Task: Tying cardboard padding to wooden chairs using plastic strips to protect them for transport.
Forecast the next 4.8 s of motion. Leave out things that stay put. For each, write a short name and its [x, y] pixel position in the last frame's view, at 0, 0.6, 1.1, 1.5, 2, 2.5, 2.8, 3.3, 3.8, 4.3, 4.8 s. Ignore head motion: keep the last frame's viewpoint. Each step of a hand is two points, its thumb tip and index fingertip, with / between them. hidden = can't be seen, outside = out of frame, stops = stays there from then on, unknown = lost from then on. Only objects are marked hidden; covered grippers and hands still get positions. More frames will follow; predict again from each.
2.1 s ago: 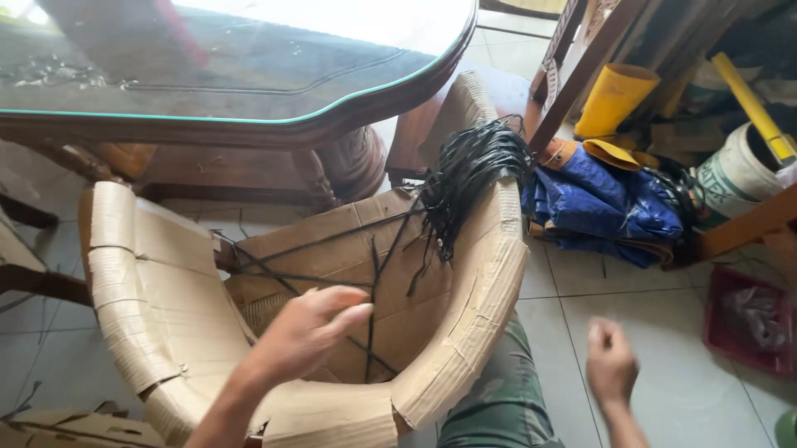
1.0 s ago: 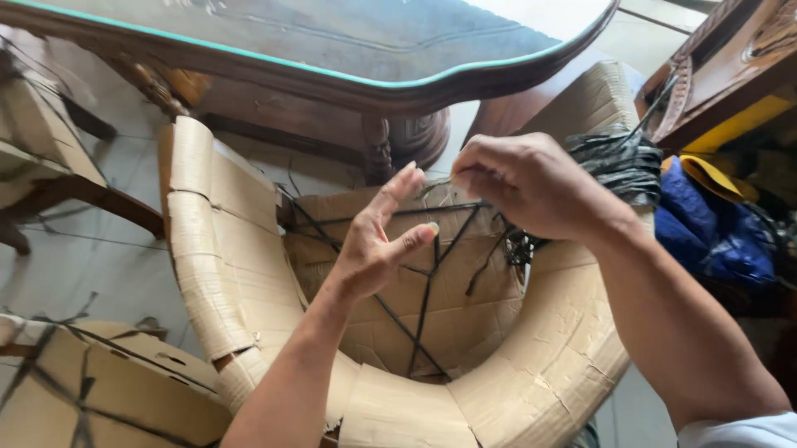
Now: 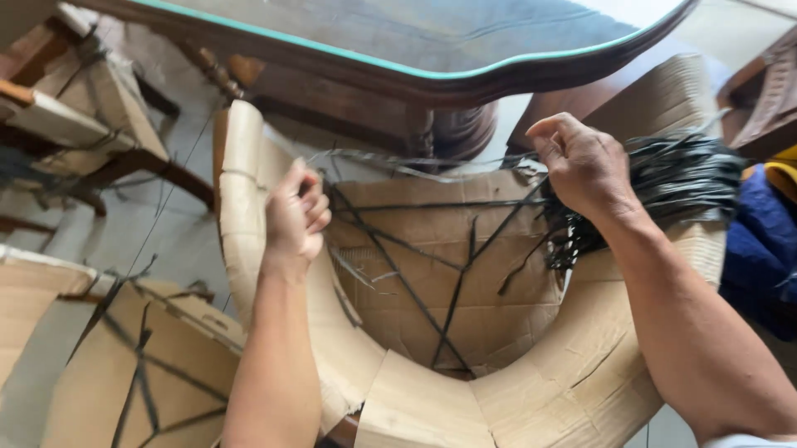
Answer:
black plastic strip: [417, 163] [439, 154] [433, 128] [409, 132] [451, 191] [347, 284] [405, 323] [393, 284] [431, 336] [408, 368] [353, 437]
left hand: [298, 160]/[309, 184] [370, 171]/[370, 203] [313, 153]/[322, 173] [287, 143]/[300, 162] [448, 198]/[450, 208] [187, 392]/[206, 383] [378, 397]/[373, 380] [437, 359]/[435, 347] [419, 409]/[421, 400] outside outside
right hand: [526, 140]/[524, 131] [502, 130]/[496, 153] [557, 91]/[543, 115] [535, 103]/[527, 129] [456, 186]/[463, 204] [430, 238]/[434, 244] [431, 321]/[431, 318] [439, 350]/[443, 344] [437, 332]/[440, 332] [429, 341]/[437, 334] [412, 402]/[422, 387]

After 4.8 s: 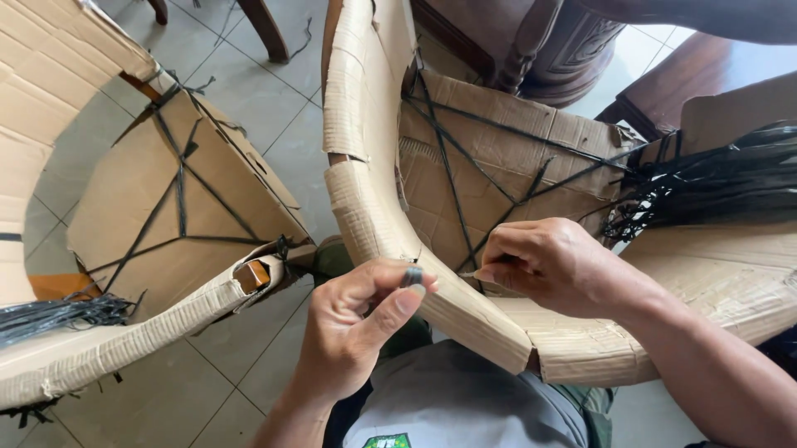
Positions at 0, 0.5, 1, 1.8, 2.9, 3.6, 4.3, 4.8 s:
black plastic strip: [430, 276] [449, 299] [464, 269] [452, 283] [441, 296] [437, 323] [455, 313] [467, 279]
left hand: [413, 295]/[429, 289] [476, 301]/[476, 284] [467, 290]/[462, 288] [463, 293]/[461, 292] [440, 283]/[440, 283] [430, 277]/[428, 259] [454, 326]/[444, 327] [430, 342]/[419, 346]
right hand: [484, 274]/[495, 267] [464, 290]/[478, 277] [481, 266]/[452, 244] [475, 277]/[461, 262] [459, 312]/[450, 265] [460, 321]/[451, 304] [466, 307]/[463, 301] [486, 252]/[492, 250]

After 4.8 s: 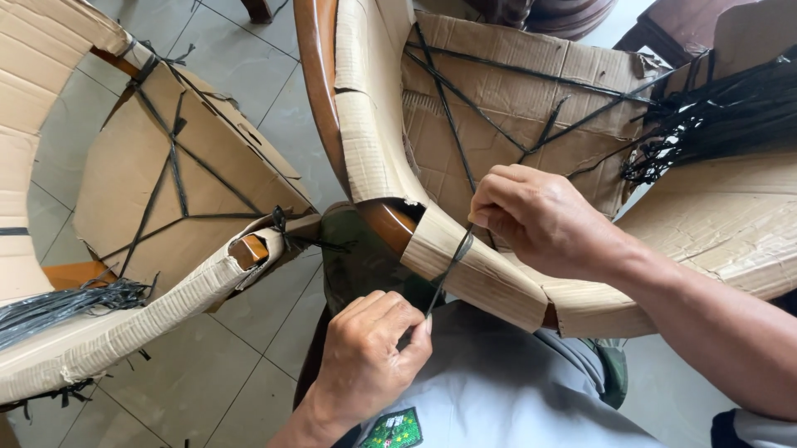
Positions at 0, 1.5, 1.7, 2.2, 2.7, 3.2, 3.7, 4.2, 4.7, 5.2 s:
black plastic strip: [458, 255] [466, 264] [470, 248] [469, 252] [462, 252] [465, 252] [446, 263] [442, 261] [429, 261] [446, 270]
left hand: [425, 324]/[413, 331] [469, 280]/[472, 265] [465, 276]/[465, 269] [461, 290]/[456, 285] [437, 281]/[428, 278] [433, 284]/[440, 273] [440, 277]/[438, 278] [425, 285]/[420, 289] [390, 309]/[365, 290] [359, 146]/[339, 125]
right hand: [477, 223]/[483, 221] [476, 256]/[477, 248] [478, 256]/[459, 230] [482, 237]/[489, 232] [491, 321]/[497, 310] [489, 304]/[490, 296] [454, 259]/[436, 251] [463, 252]/[459, 243] [457, 248]/[446, 228] [445, 180]/[440, 165]

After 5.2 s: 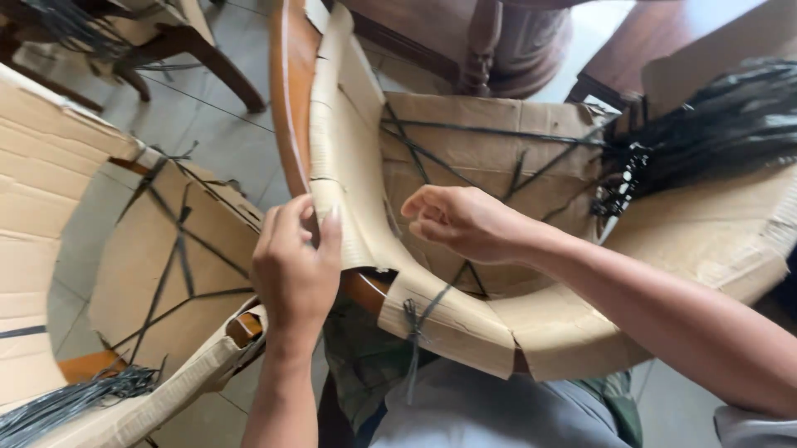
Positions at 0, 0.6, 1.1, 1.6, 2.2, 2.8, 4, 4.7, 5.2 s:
black plastic strip: hidden hidden hidden hidden hidden hidden [427, 133] [458, 83] [496, 100]
curved cardboard padding sheet: [346, 180] [354, 170] [327, 159] [326, 156] [321, 134] [318, 149] stops
left hand: [331, 213]/[311, 198] [340, 159]/[307, 131] [296, 158]/[292, 167] [297, 162]/[280, 139] [312, 158]/[253, 126] [339, 169]/[343, 143] [385, 200]/[372, 128] [360, 161]/[370, 179] [350, 170]/[363, 189]
right hand: [414, 232]/[410, 216] [382, 222]/[404, 214] [370, 215]/[384, 201] [335, 203]/[334, 170] [399, 248]/[395, 247] [763, 169]/[759, 152] [443, 131]/[429, 108] [561, 8]/outside [662, 30]/[668, 12]

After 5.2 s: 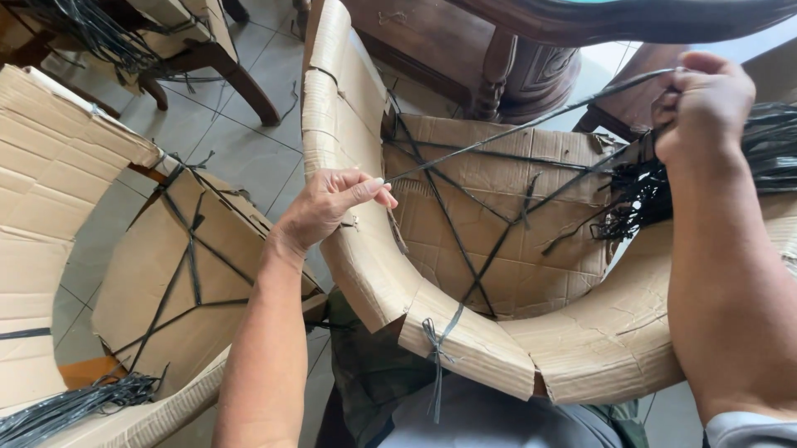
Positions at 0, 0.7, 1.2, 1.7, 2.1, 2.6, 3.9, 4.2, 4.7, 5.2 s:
black plastic strip: [523, 126] [411, 144] [391, 195] [381, 202] [316, 179] [340, 147] [335, 150] [347, 141] [338, 163] [333, 154]
left hand: [380, 183]/[389, 202] [367, 166]/[383, 180] [326, 201]/[338, 201] [370, 202]/[370, 203] [285, 159]/[299, 157] [344, 152]/[352, 156] [330, 151]/[351, 154] [339, 152]/[351, 159] [342, 150]/[347, 169] [331, 148]/[336, 162]
right hand: [685, 71]/[691, 55] [444, 142]/[442, 161] [413, 207]/[405, 209] [406, 204]/[397, 209] [384, 163]/[399, 181] [335, 138]/[347, 142] [330, 97]/[335, 93] [373, 66]/[376, 70] [344, 164]/[327, 133] [338, 187]/[336, 172]

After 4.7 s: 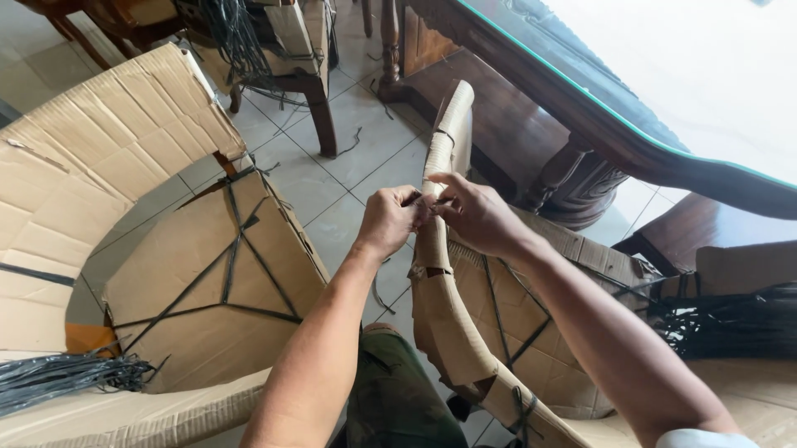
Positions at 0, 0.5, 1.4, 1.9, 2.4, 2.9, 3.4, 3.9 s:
black plastic strip: [430, 203] [425, 194] [431, 212] [447, 210] [427, 198] [405, 194] [402, 185] [403, 182]
left hand: [437, 193]/[432, 210] [423, 187]/[419, 200] [413, 215]/[405, 225] [428, 198]/[432, 210] [438, 205]/[435, 203] [435, 198]/[438, 199] [426, 190]/[426, 196] [412, 189]/[401, 181]
right hand: [439, 207]/[433, 175] [421, 224]/[424, 210] [450, 205]/[456, 207] [471, 209]/[472, 220] [429, 181]/[424, 189] [433, 178]/[419, 183] [431, 188]/[427, 196] [422, 199]/[427, 200]

